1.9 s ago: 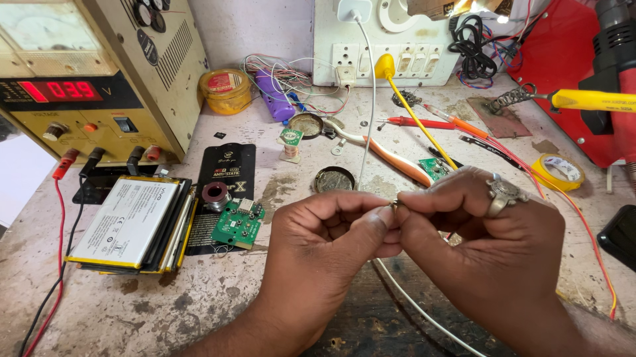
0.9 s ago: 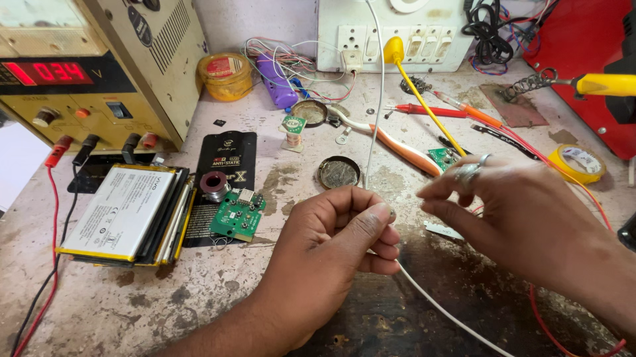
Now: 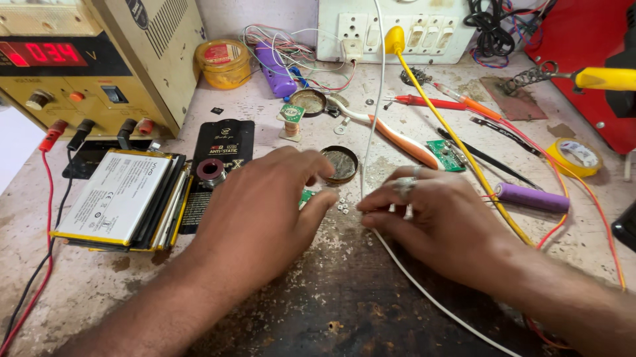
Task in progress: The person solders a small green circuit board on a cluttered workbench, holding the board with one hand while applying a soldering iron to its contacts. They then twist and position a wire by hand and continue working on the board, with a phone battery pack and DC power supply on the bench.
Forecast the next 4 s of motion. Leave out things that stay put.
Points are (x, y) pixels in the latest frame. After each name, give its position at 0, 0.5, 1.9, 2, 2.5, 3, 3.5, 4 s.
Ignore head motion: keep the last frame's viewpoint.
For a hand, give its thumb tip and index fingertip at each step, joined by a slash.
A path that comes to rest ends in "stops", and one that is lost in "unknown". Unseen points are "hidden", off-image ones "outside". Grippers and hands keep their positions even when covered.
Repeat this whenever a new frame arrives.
small green circuit board with silver card slot: (306, 198) (312, 210) (296, 211) (295, 212) (298, 160) (343, 187) (367, 198) (370, 187)
half razor blade: (446, 222) (446, 222) (446, 222) (446, 222) (441, 238) (435, 251) (438, 261) (439, 258)
left hand: (330, 199)/(321, 177) (326, 233)/(314, 201) (301, 240)/(290, 203) (299, 240)/(298, 194) (307, 194)/(301, 122) (343, 218)/(356, 149) (368, 230)/(382, 166) (366, 219)/(386, 157)
right hand: (370, 221)/(363, 209) (389, 216)/(384, 201) (469, 176)/(468, 164) (461, 209)/(449, 191) (447, 244)/(449, 227) (457, 260)/(433, 233) (452, 271)/(444, 260) (447, 265)/(440, 252)

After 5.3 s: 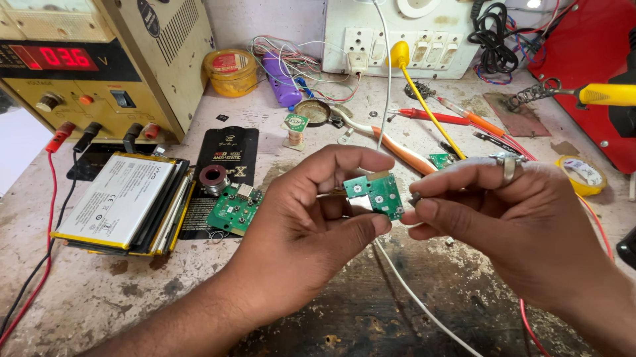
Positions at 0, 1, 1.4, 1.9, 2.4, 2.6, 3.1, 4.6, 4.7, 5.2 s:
small green circuit board with silver card slot: (374, 195) (371, 198) (369, 205) (363, 208) (362, 210) (361, 212) (361, 212) (366, 196) (367, 196) (370, 209)
half razor blade: (414, 200) (410, 210) (409, 220) (408, 214) (406, 223) (405, 224) (405, 224) (416, 197) (415, 197) (416, 211)
left hand: (382, 227)/(391, 167) (379, 226)/(386, 177) (379, 223)/(381, 181) (380, 224)/(383, 206) (381, 229)/(382, 213) (382, 230)/(382, 216) (380, 229)/(383, 217) (376, 208)/(389, 179) (379, 211)/(392, 175) (392, 226)/(400, 204)
right hand: (433, 209)/(419, 191) (429, 226)/(423, 210) (420, 238)/(419, 212) (426, 232)/(432, 200) (417, 241)/(428, 218) (416, 241)/(427, 220) (417, 237)/(428, 220) (432, 214)/(429, 198) (434, 212)/(434, 193) (433, 227)/(435, 203)

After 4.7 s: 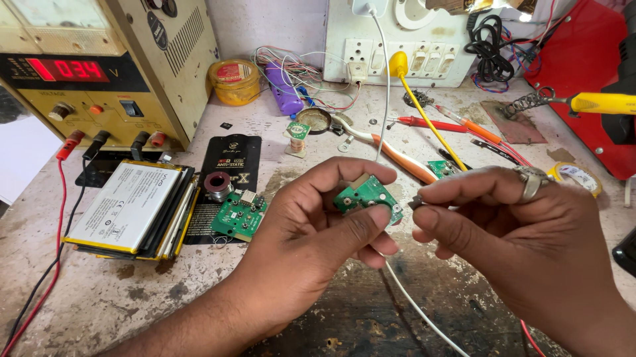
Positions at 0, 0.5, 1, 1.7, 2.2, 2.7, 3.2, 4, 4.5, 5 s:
small green circuit board with silver card slot: (368, 201) (370, 214) (365, 218) (366, 218) (365, 218) (364, 219) (369, 219) (375, 213) (374, 224) (367, 228)
half razor blade: (415, 202) (416, 216) (415, 230) hidden hidden hidden hidden (415, 215) (416, 230) (414, 239)
left hand: (379, 216)/(392, 181) (392, 231)/(400, 209) (386, 239)/(395, 222) (386, 236)/(393, 222) (386, 236)/(393, 222) (384, 238)/(392, 220) (383, 239)/(385, 212) (392, 243)/(407, 182) (389, 243)/(407, 208) (385, 247)/(391, 231)
right hand: (433, 218)/(433, 198) (432, 232)/(434, 208) (434, 251)/(438, 231) (426, 245)/(429, 226) (428, 245)/(429, 223) (429, 249)/(424, 226) (425, 252)/(423, 229) (433, 232)/(432, 223) (432, 250)/(432, 222) (433, 252)/(435, 243)

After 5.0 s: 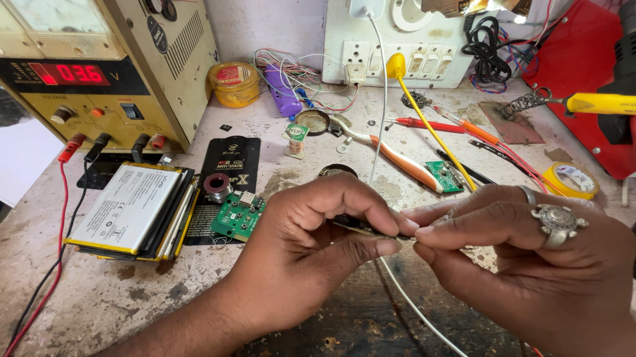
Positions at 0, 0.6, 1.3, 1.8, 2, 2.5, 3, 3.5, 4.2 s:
small green circuit board with silver card slot: (366, 228) (366, 226) (371, 223) (375, 204) (375, 201) (382, 216) (380, 225) (388, 223) (388, 215)
half razor blade: (411, 239) (410, 233) (408, 229) (414, 213) (413, 209) (415, 206) (428, 186) (422, 201) (424, 198)
left hand: (384, 247)/(389, 231) (384, 245)/(390, 227) (392, 242)/(390, 215) (391, 236)/(392, 177) (391, 232)/(398, 164) (390, 234)/(395, 188) (381, 233)/(382, 197) (392, 234)/(391, 194) (405, 251)/(404, 191)
right hand: (431, 252)/(432, 243) (427, 251)/(425, 233) (432, 251)/(423, 230) (438, 226)/(424, 208) (440, 222)/(425, 205) (436, 216)/(425, 197) (449, 196)/(439, 175) (440, 220)/(438, 198) (446, 214)/(448, 197)

